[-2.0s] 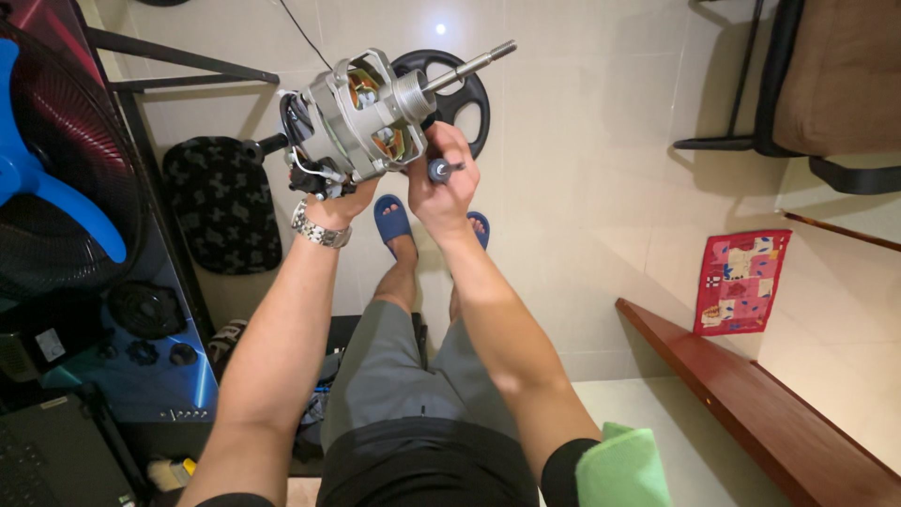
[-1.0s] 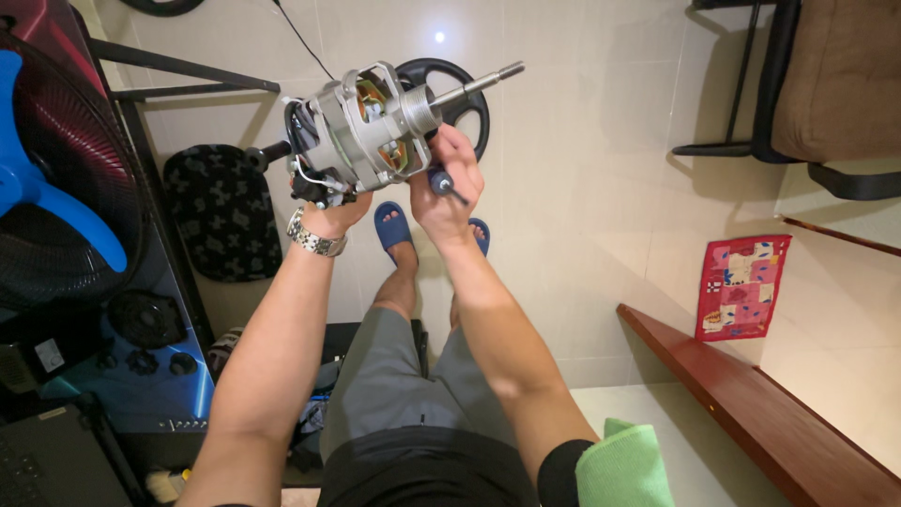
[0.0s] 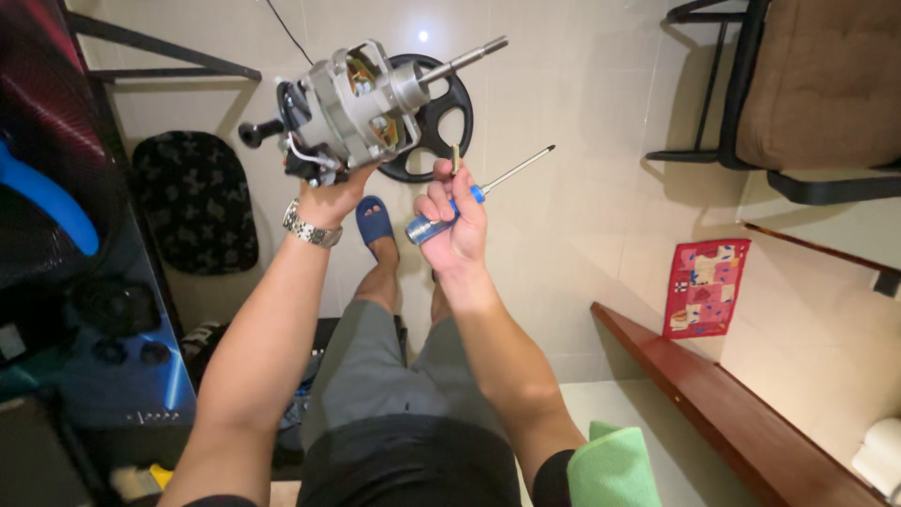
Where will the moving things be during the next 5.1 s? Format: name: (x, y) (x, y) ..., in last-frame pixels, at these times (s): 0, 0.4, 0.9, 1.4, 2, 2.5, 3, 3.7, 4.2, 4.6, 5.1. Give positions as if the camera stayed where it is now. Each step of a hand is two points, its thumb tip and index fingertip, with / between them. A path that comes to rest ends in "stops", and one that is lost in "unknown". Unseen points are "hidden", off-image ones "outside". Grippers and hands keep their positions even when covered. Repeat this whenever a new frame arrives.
silver fan motor: (352, 110) (352, 110) (379, 85) stops
blue-handled screwdriver: (476, 194) (472, 253) (415, 266) (316, 343) (200, 370) (209, 368) (222, 362) (245, 347) (248, 344) (262, 336) (266, 335)
long metal bolt: (456, 156) (423, 225) (323, 258) (121, 449) (119, 414) (113, 425) (107, 428) (112, 424) (100, 431) (89, 424) (79, 404)
left hand: (383, 159)/(373, 131) (363, 192)/(326, 159) (303, 255)/(292, 248) (123, 440)/(106, 451) (128, 421)/(119, 418) (123, 429)/(109, 427) (122, 432)/(102, 431) (126, 430)/(104, 427) (121, 436)/(83, 433) (108, 431)/(79, 426) (84, 410)/(99, 414)
right hand: (466, 172)/(456, 168) (428, 236)/(432, 223) (370, 263)/(367, 249) (302, 362)/(310, 353) (200, 389)/(210, 378) (208, 388)/(219, 374) (220, 382)/(231, 370) (241, 366)/(252, 356) (242, 365)/(254, 353) (255, 356)/(266, 343) (258, 354)/(269, 342)

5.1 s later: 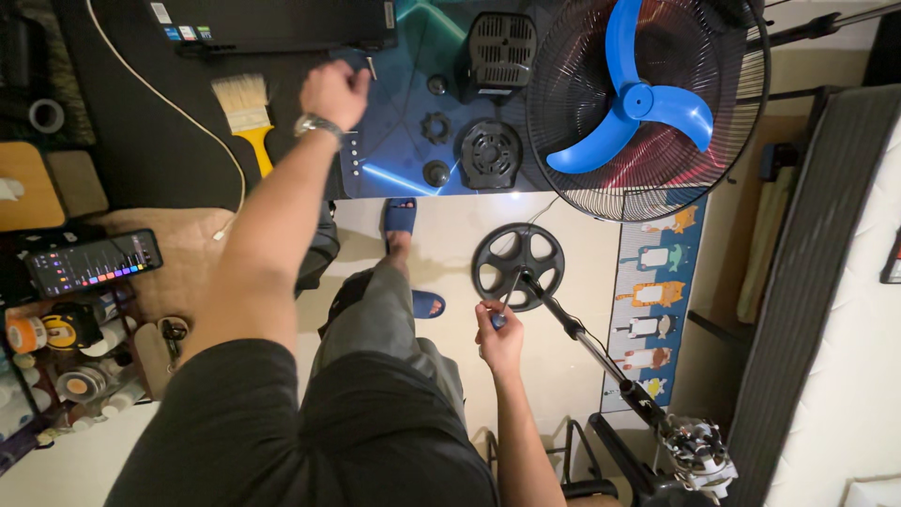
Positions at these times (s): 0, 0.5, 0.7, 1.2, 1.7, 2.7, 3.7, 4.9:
blue-handled screwdriver: (498, 318) (504, 321) (502, 321) (498, 320) (494, 317) (496, 316) (511, 371) (631, 436)
long metal bolt: (372, 66) (354, 96) (348, 105) (349, 108) (349, 110) (350, 120) (397, 162) hidden
fan stand with round black base: (555, 308) (555, 308) (555, 308) (555, 308) (555, 308) (555, 308) (555, 308) (543, 330)
left hand: (365, 73)/(352, 79) (344, 100)/(341, 90) (338, 108)/(335, 102) (336, 117)/(341, 107) (337, 113)/(338, 111) (340, 123)/(340, 120) (495, 274)/(515, 250) (672, 484)/(750, 496)
right hand: (478, 307)/(480, 307) (481, 308)/(482, 310) (480, 309)/(482, 310) (479, 309)/(481, 309) (474, 306)/(476, 307) (474, 305)/(477, 306) (494, 364)/(493, 360) (631, 415)/(661, 415)

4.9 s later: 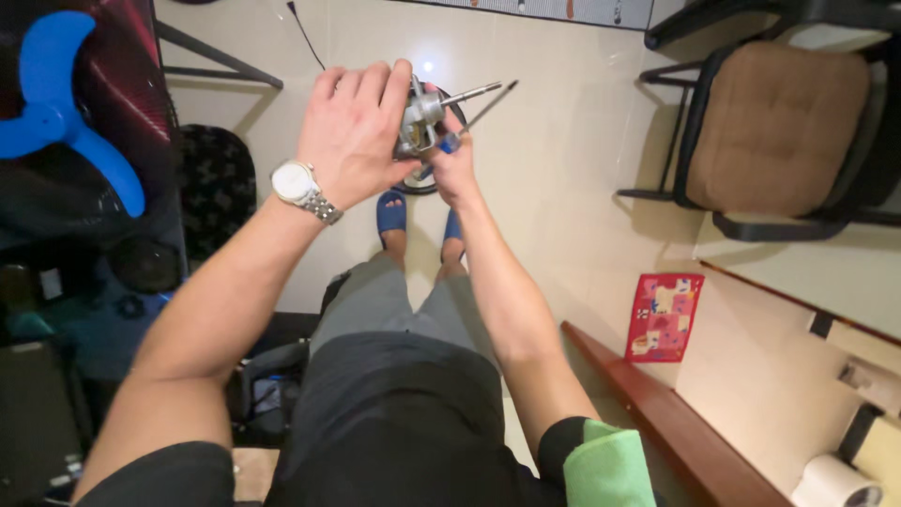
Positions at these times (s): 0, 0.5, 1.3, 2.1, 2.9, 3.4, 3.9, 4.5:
silver fan motor: (401, 115) (404, 108) (395, 88) (373, 47) (260, 80) (153, 111) (160, 121) (219, 278)
blue-handled screwdriver: (455, 138) (444, 128) (459, 114) (464, 96) (412, 52) (341, 141) (353, 141) (310, 208)
fan stand with round black base: (427, 158) (423, 151) (420, 145) (413, 127) (406, 142) stops
left hand: (411, 165)/(403, 61) (412, 144)/(405, 61) (407, 132)/(401, 34) (377, 89)/(380, 72) unknown
right hand: (415, 142)/(431, 88) (408, 142)/(409, 117) (427, 132)/(416, 108) (431, 124)/(407, 78) (354, 64)/outside (278, 174)/(277, 162) (312, 154)/(317, 151) (307, 255)/(291, 232)

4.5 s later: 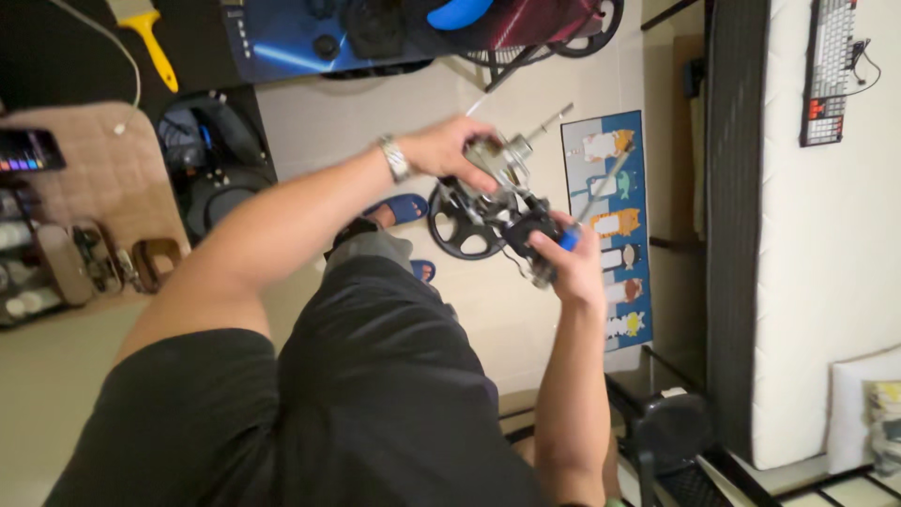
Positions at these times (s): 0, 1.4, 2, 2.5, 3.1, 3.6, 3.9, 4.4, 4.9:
silver fan motor: (496, 169) outside outside outside stops
blue-handled screwdriver: (573, 234) (334, 56) (306, 39) (311, 45) (309, 43) (315, 41) (327, 54) (406, 116) (480, 205)
wire fan grille with blue blade: (493, 11) (493, 11) (493, 11) (493, 11) (493, 11) (493, 11) (493, 11) (493, 11) outside
left hand: (490, 193)/(509, 152) outside outside outside outside outside outside (322, 22)/(330, 12) (431, 26)/(412, 15)
right hand: (533, 235)/(536, 214) (298, 58)/(310, 50) (274, 31)/(282, 28) (282, 36)/(294, 35) (281, 36)/(299, 38) (287, 36)/(308, 31) (296, 46)/(307, 34) (380, 109)/(377, 111) (461, 188)/(457, 188)

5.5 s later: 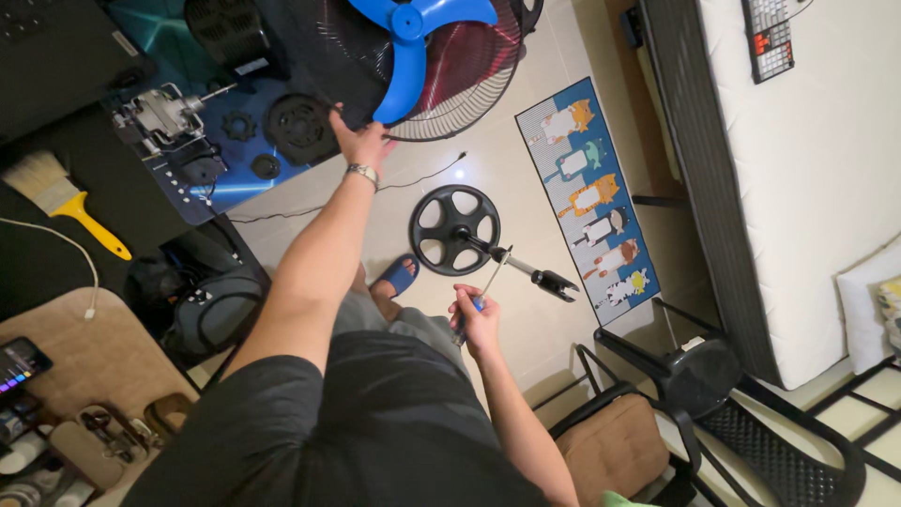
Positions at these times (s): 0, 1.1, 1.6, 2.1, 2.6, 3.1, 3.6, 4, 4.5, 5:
blue-handled screwdriver: (479, 300) (491, 308) (489, 323) (483, 361) (488, 411) (549, 353) (560, 309) (564, 305) (562, 363) (519, 293)
fan stand with round black base: (486, 248) (486, 248) (486, 248) (486, 248) (507, 248) (560, 274) (563, 293) (553, 297) (545, 270) (509, 252)
wire fan grille with blue blade: (407, 23) (431, 24) (438, 54) stops
left hand: (381, 129)/(342, 105) (414, 129)/(372, 116) (410, 133)/(367, 135) (532, 299)/(555, 264) (571, 285)/(579, 268) (671, 291)/(671, 274) (719, 350)/(780, 360) (747, 370)/(724, 355) (615, 290)/(611, 290) (535, 277)/(534, 273)
right hand: (460, 293)/(456, 289) (472, 300)/(467, 297) (474, 316)/(470, 315) (478, 353)/(475, 354) (490, 394)/(484, 394) (553, 342)/(562, 332) (559, 305)/(580, 289) (562, 303)/(565, 297) (560, 351)/(566, 351) (514, 304)/(505, 287)

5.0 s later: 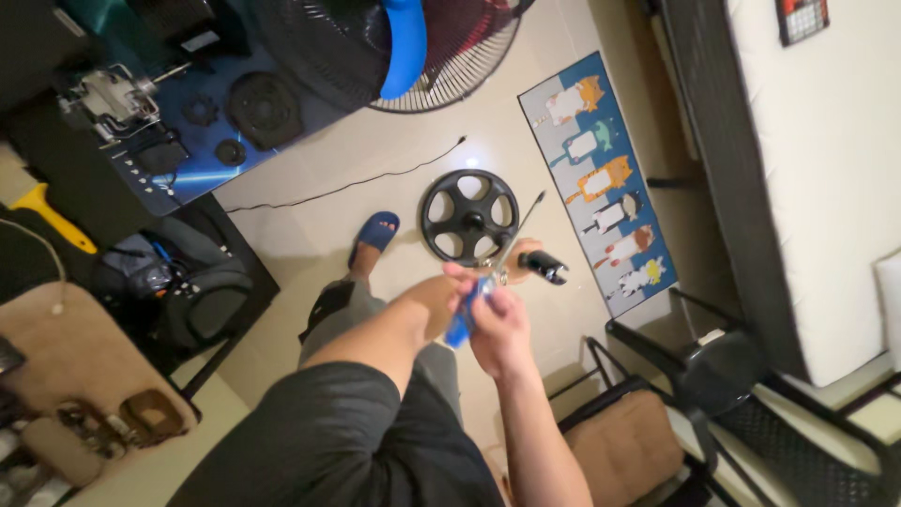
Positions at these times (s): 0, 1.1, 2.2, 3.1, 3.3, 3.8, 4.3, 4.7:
blue-handled screwdriver: (484, 286) (164, 202) (87, 187) (87, 187) (87, 187) hidden hidden hidden
fan stand with round black base: (496, 239) (281, 241) (281, 241) (553, 274) (542, 270) (587, 290) (701, 406) (679, 390)
left hand: (522, 266)/(521, 262) (144, 217)/(148, 209) (75, 173)/(6, 167) (542, 296)/(569, 261) (535, 288)/(555, 264) (587, 301)/(583, 286) (893, 492)/(873, 462) (711, 446)/(718, 436)
right hand: (472, 299)/(464, 280) (161, 236)/(131, 203) (302, 269)/(299, 247) (449, 370)/(456, 365) (456, 381)/(461, 376) (473, 362)/(483, 359) (621, 316)/(627, 328) (611, 335)/(627, 329)

